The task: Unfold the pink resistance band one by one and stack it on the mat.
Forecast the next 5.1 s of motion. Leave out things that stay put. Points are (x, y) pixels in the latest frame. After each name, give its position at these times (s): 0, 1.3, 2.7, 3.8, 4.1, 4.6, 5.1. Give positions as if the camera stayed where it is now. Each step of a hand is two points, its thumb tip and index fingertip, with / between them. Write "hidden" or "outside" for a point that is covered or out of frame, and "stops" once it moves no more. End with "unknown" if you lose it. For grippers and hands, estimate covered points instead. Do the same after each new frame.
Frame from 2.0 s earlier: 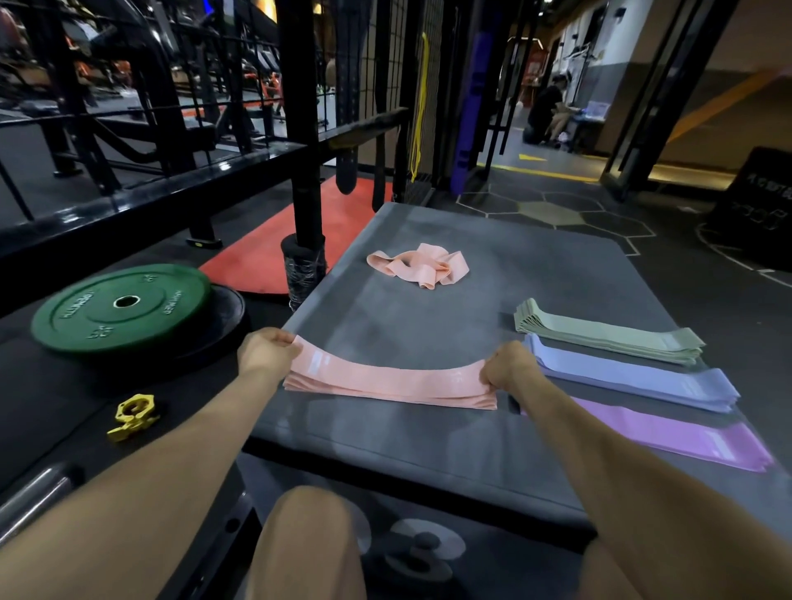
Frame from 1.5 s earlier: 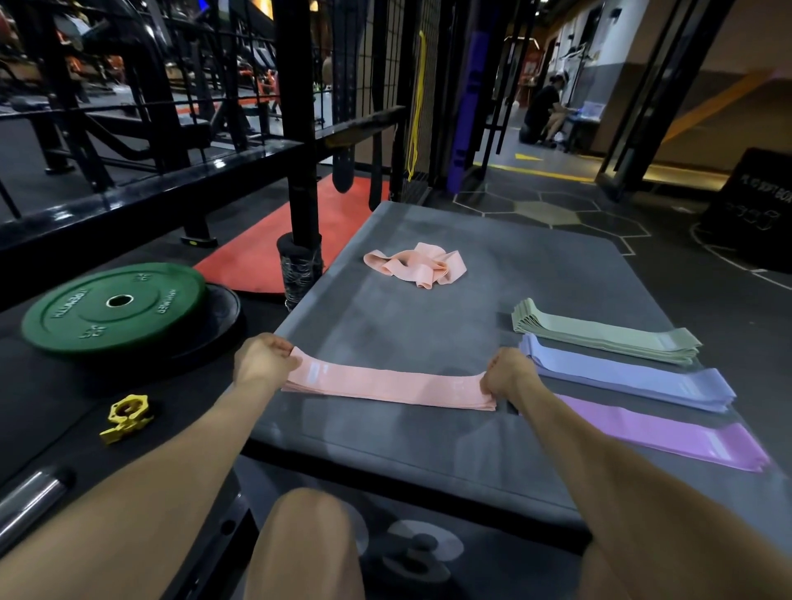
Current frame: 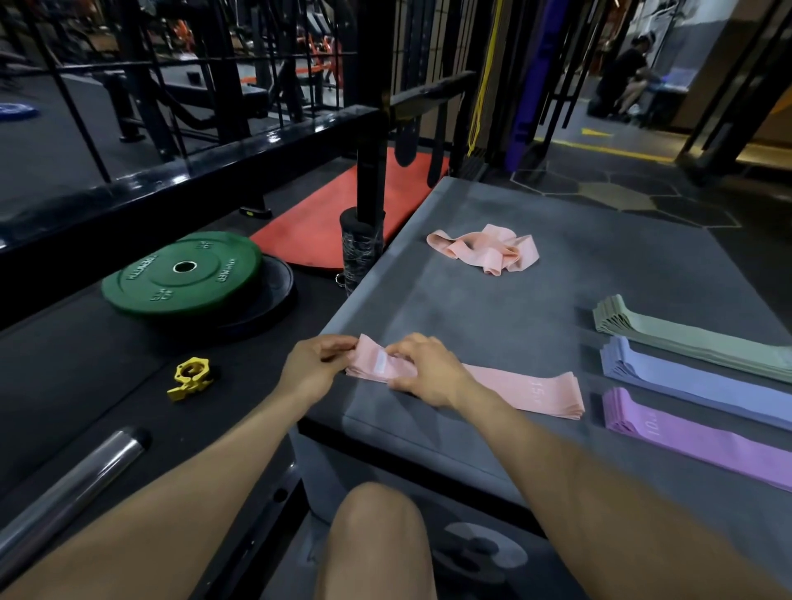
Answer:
pink resistance band: (463, 249) (463, 249) (540, 217) (607, 251) (624, 249) (518, 276) (591, 272)
left hand: (348, 355)/(353, 340) (465, 262)/(464, 253) (517, 192)/(519, 195) (605, 264)/(601, 266) (596, 200)/(608, 199) (592, 161)/(595, 155) (562, 178)/(559, 182)
right hand: (386, 381)/(384, 346) (503, 270)/(506, 262) (558, 167)/(566, 168) (642, 129)/(662, 128) (629, 184)/(635, 177) (616, 173)/(616, 209) (625, 174)/(628, 175)

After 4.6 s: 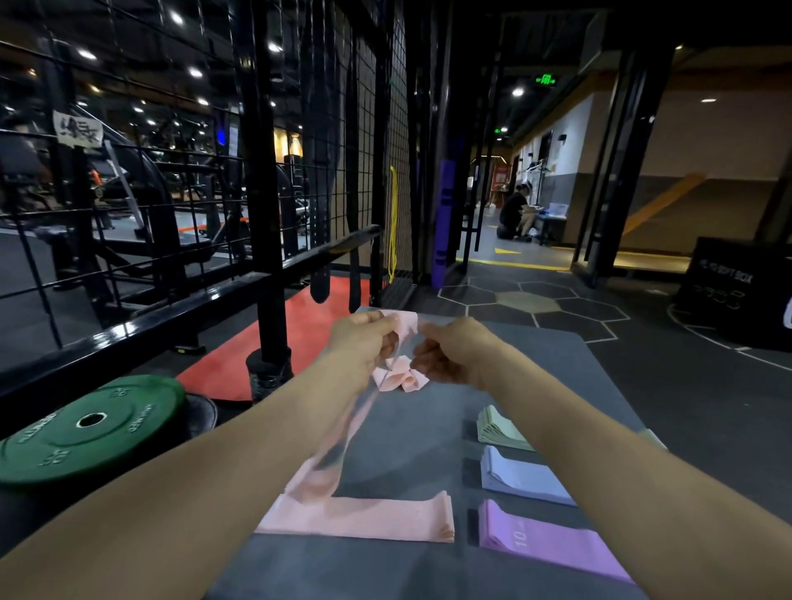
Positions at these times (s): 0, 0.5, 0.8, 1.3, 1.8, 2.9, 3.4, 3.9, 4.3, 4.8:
pink resistance band: (353, 414) (412, 403) (389, 407) (410, 416) (396, 406) (346, 513) (342, 513) (334, 513) stops
left hand: (398, 319)/(394, 317) (383, 331)/(376, 337) (386, 321)/(396, 306) (429, 379)/(427, 376) (392, 424)/(381, 424) (249, 479)/(248, 470) (244, 489)/(250, 477) (297, 523)/(309, 465) (289, 538)/(309, 489) (305, 529)/(325, 513)
right hand: (419, 325)/(419, 353) (427, 324)/(424, 327) (411, 312)/(405, 319) (439, 300)/(429, 302) (474, 345)/(469, 352) (457, 492)/(458, 497) (455, 500)/(460, 498) (353, 517)/(365, 465) (353, 543)/(359, 491) (352, 520)/(344, 509)

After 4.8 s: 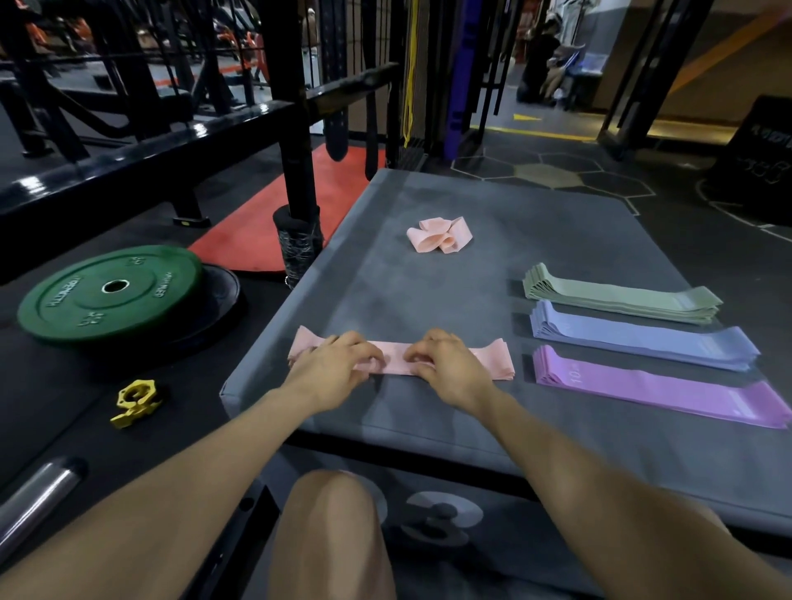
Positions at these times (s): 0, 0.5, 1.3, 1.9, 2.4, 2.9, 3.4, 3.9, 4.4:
pink resistance band: (441, 235) (441, 235) (441, 235) (445, 237) (449, 230) (464, 197) (484, 193) (472, 291) (445, 384)
left hand: (370, 368)/(386, 355) (360, 360)/(371, 353) (427, 260)/(427, 242) (411, 249)/(417, 247) (449, 186)/(454, 190) (493, 77)/(497, 73) (544, 59)/(549, 60) (553, 224)/(580, 207) (462, 239)/(469, 229)
right hand: (414, 362)/(403, 353) (439, 364)/(433, 358) (461, 255)/(463, 247) (463, 256)/(468, 248) (460, 239)/(462, 220) (486, 154)/(499, 160) (535, 135)/(565, 143) (584, 253)/(531, 191) (549, 297)/(548, 301)

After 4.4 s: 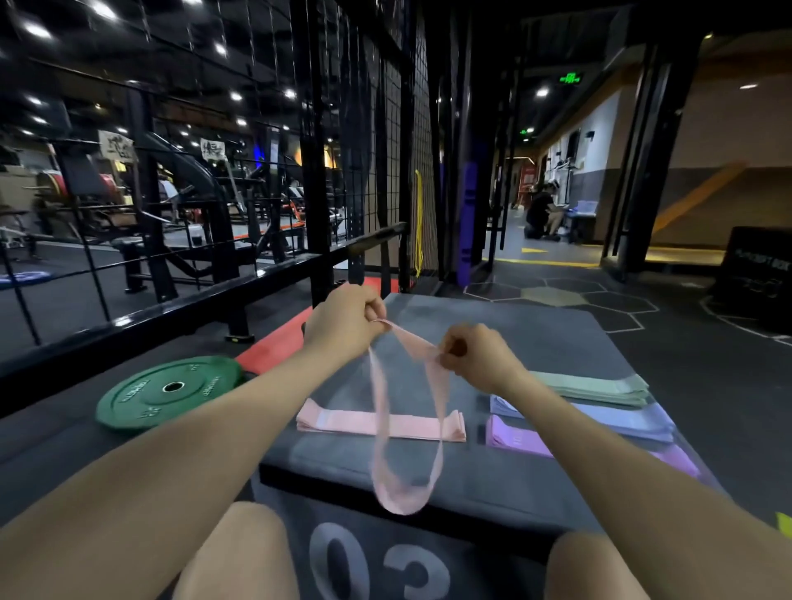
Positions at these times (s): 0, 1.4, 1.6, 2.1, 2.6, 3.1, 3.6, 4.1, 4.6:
pink resistance band: (381, 408) (418, 409) (440, 407) (440, 397) (419, 391) (386, 411) (381, 422) stops
left hand: (385, 321)/(385, 316) (436, 326)/(440, 319) (437, 333)/(449, 325) (438, 372)/(442, 353) (376, 407)/(356, 413) (314, 410)/(315, 402) (310, 399)/(306, 396) (311, 412)/(306, 403) (320, 409)/(314, 385)
right hand: (444, 357)/(444, 359) (448, 314)/(444, 336) (445, 314)/(447, 334) (466, 310)/(464, 322) (495, 356)/(491, 360) (473, 397)/(467, 399) (465, 413)/(462, 418) (466, 419)/(465, 418) (455, 414)/(454, 398)

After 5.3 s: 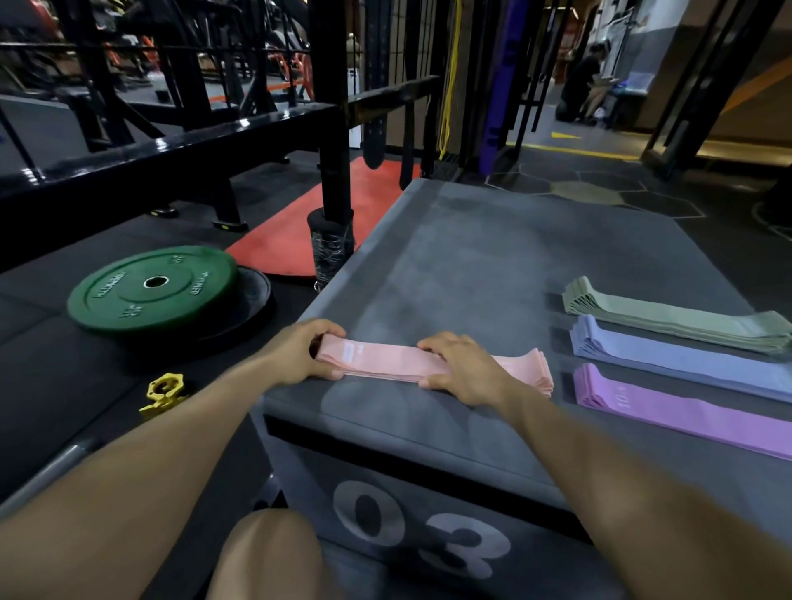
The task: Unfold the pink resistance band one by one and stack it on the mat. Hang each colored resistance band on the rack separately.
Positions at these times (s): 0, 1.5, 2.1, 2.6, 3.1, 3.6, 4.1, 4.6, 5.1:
stack of pink resistance bands: (418, 367) (434, 368) (437, 368) (449, 363) (470, 364) stops
stack of purple resistance bands: (695, 416) (695, 416) (695, 416) (695, 416) (695, 416) (695, 416) (695, 416) (762, 434) (744, 431)
left hand: (338, 381)/(344, 338) (325, 359)/(298, 351) (334, 347)/(327, 351) (455, 320)/(451, 329) (549, 385)/(528, 372) (518, 371)/(516, 366) (601, 381)/(591, 362) (585, 385)/(565, 367) (586, 387)/(566, 373)
right hand: (417, 382)/(416, 343) (469, 376)/(451, 369) (477, 380)/(450, 371) (517, 375)/(492, 356) (566, 388)/(542, 380) (610, 390)/(584, 381) (688, 408)/(662, 389) (723, 426)/(691, 413) (714, 426)/(690, 415)

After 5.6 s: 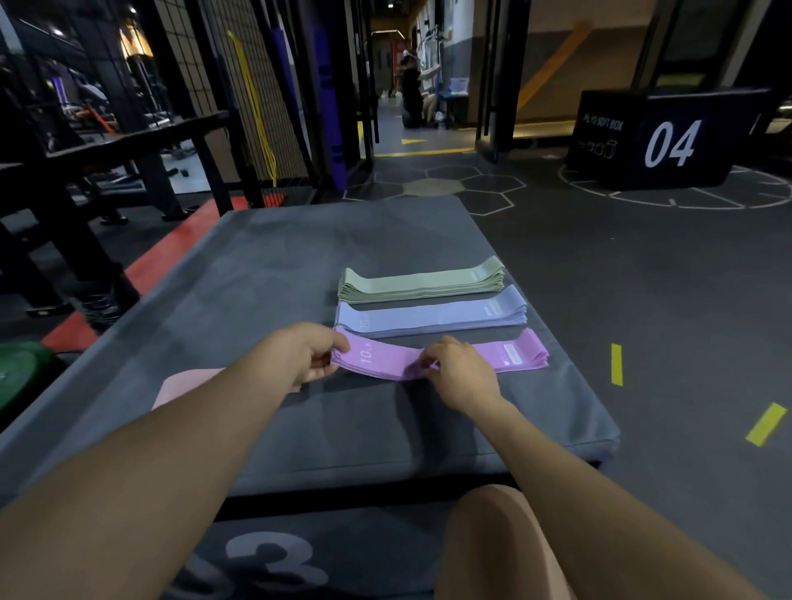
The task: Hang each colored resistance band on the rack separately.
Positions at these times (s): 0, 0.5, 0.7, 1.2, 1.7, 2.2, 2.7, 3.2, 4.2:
stack of purple resistance bands: (421, 361) (446, 359) (483, 360) (502, 359) (501, 356) (472, 357) stops
left hand: (346, 353)/(343, 349) (457, 321)/(449, 318) (499, 334)/(489, 328) (503, 352)/(511, 347) (502, 348)/(507, 336) (414, 320)/(414, 310) (342, 315)/(327, 307) (340, 333)/(331, 338) (364, 284)/(359, 283)
right hand: (429, 364)/(416, 363) (530, 342)/(510, 337) (547, 351)/(527, 346) (553, 349)/(536, 345) (546, 348)/(529, 339) (482, 321)/(471, 309) (450, 309)/(441, 311) (456, 317)/(443, 319) (491, 302)/(482, 303)

